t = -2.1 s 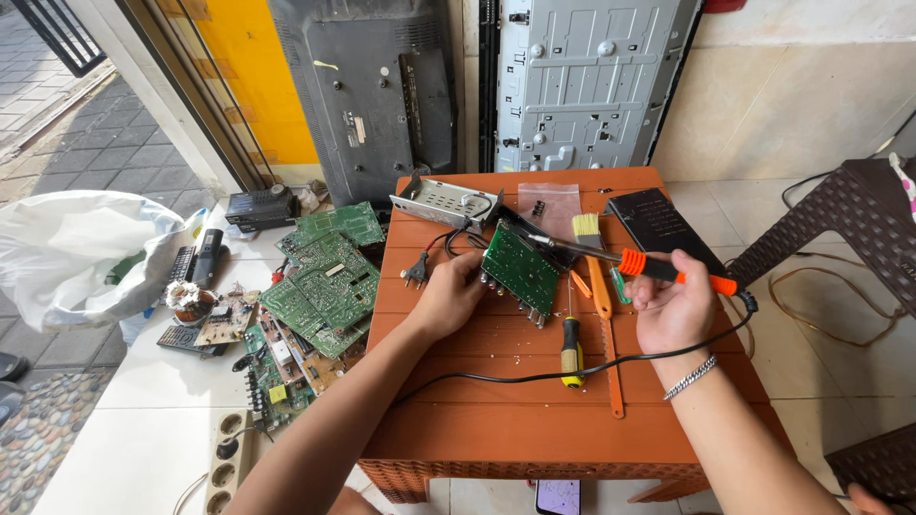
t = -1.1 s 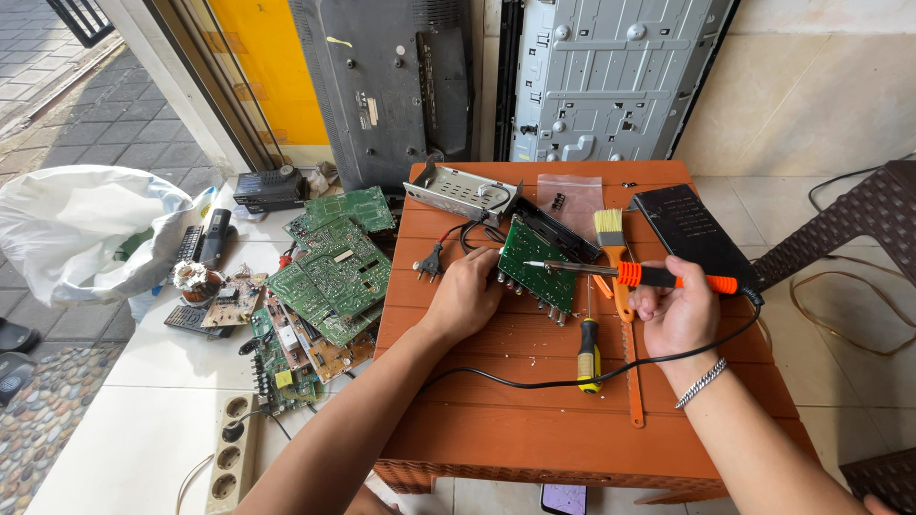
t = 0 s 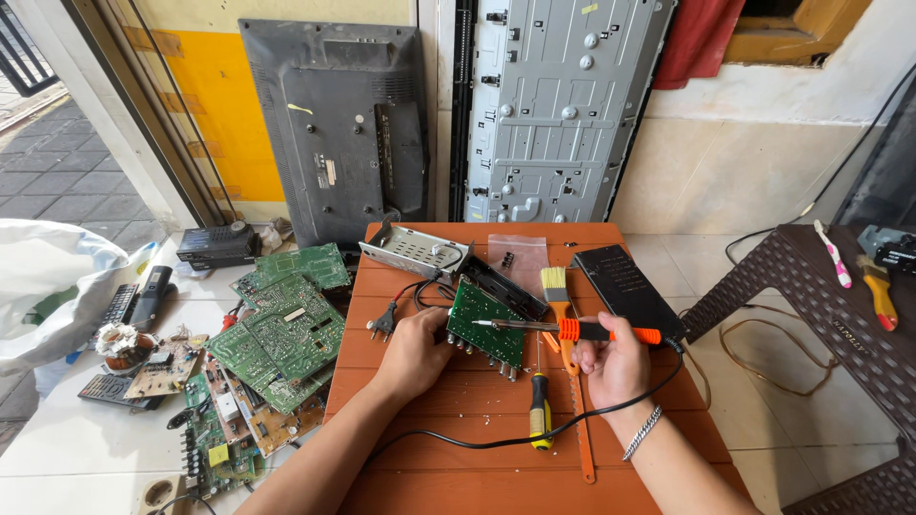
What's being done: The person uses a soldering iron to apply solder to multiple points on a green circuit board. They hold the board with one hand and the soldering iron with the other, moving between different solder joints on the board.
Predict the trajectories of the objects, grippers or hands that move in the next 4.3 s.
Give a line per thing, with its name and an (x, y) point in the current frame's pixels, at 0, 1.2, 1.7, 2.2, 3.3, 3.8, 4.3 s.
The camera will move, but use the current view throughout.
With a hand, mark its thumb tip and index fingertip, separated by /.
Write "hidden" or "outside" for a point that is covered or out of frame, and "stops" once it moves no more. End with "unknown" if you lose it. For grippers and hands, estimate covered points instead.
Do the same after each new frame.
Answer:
orange soldering iron: (570, 329) (570, 328) (569, 329) (578, 309) (533, 325) (517, 347) (515, 349)
left hand: (453, 340)/(460, 327) (461, 337)/(461, 334) (461, 339)/(454, 331) (420, 320)/(412, 311) (441, 314)/(438, 306) stops
right hand: (602, 313)/(578, 317) (602, 313)/(579, 317) (603, 315)/(579, 316) (614, 313)/(596, 302) (554, 351)/(546, 325) (545, 367)/(532, 347) (545, 369)/(531, 349)

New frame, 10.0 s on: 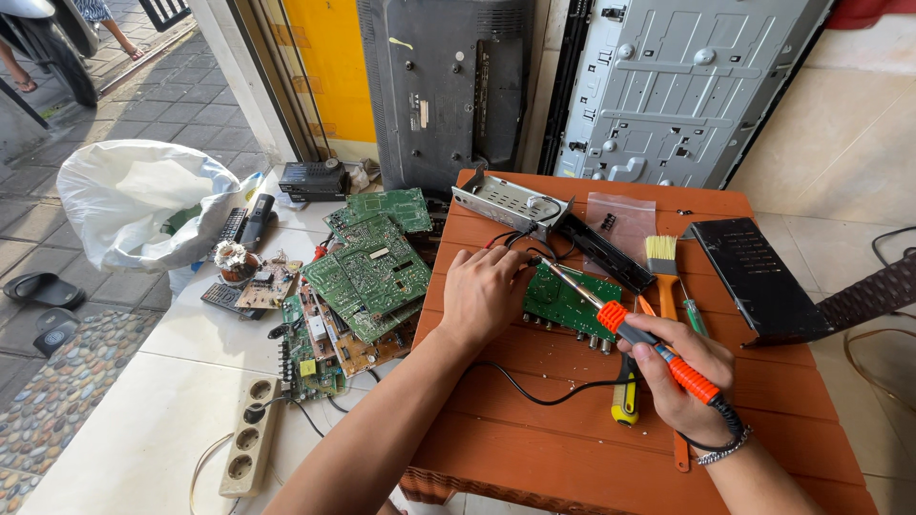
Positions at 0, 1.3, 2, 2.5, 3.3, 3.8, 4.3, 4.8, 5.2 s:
orange soldering iron: (611, 316) (631, 281) (631, 271) (641, 277) (628, 285) (623, 286) stops
small black electronic component: (532, 260) (520, 239) (507, 190) (513, 226) (544, 221) stops
left hand: (533, 267)/(527, 261) (519, 250)/(515, 239) (509, 193)/(504, 192) (513, 233)/(509, 230) (545, 229)/(540, 220) stops
right hand: (641, 344)/(632, 320) (670, 310)/(652, 282) (663, 308)/(644, 275) (669, 316)/(652, 284) (656, 323)/(642, 294) (651, 320)/(637, 295) stops

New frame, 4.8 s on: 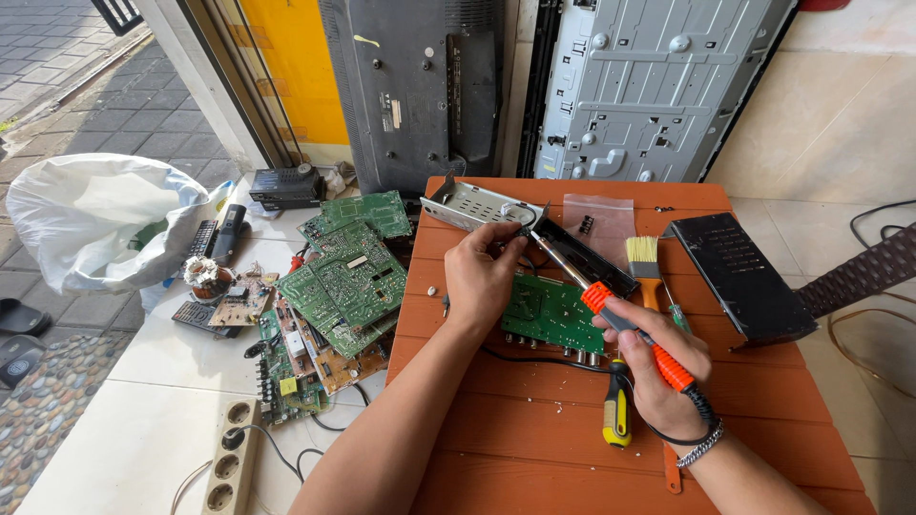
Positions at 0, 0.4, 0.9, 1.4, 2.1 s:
orange soldering iron: (597, 298) (597, 299) (612, 293) (568, 214) (459, 219)
small black electronic component: (524, 232) (521, 230) (516, 224) (437, 184) (372, 187)
left hand: (521, 239)/(520, 229) (521, 237)/(517, 226) (515, 232)/(511, 220) (437, 194)/(432, 190) (364, 193)/(376, 199)
right hand: (629, 332)/(612, 303) (629, 332)/(613, 307) (640, 325)/(624, 295) (571, 249)/(570, 216) (453, 245)/(445, 228)

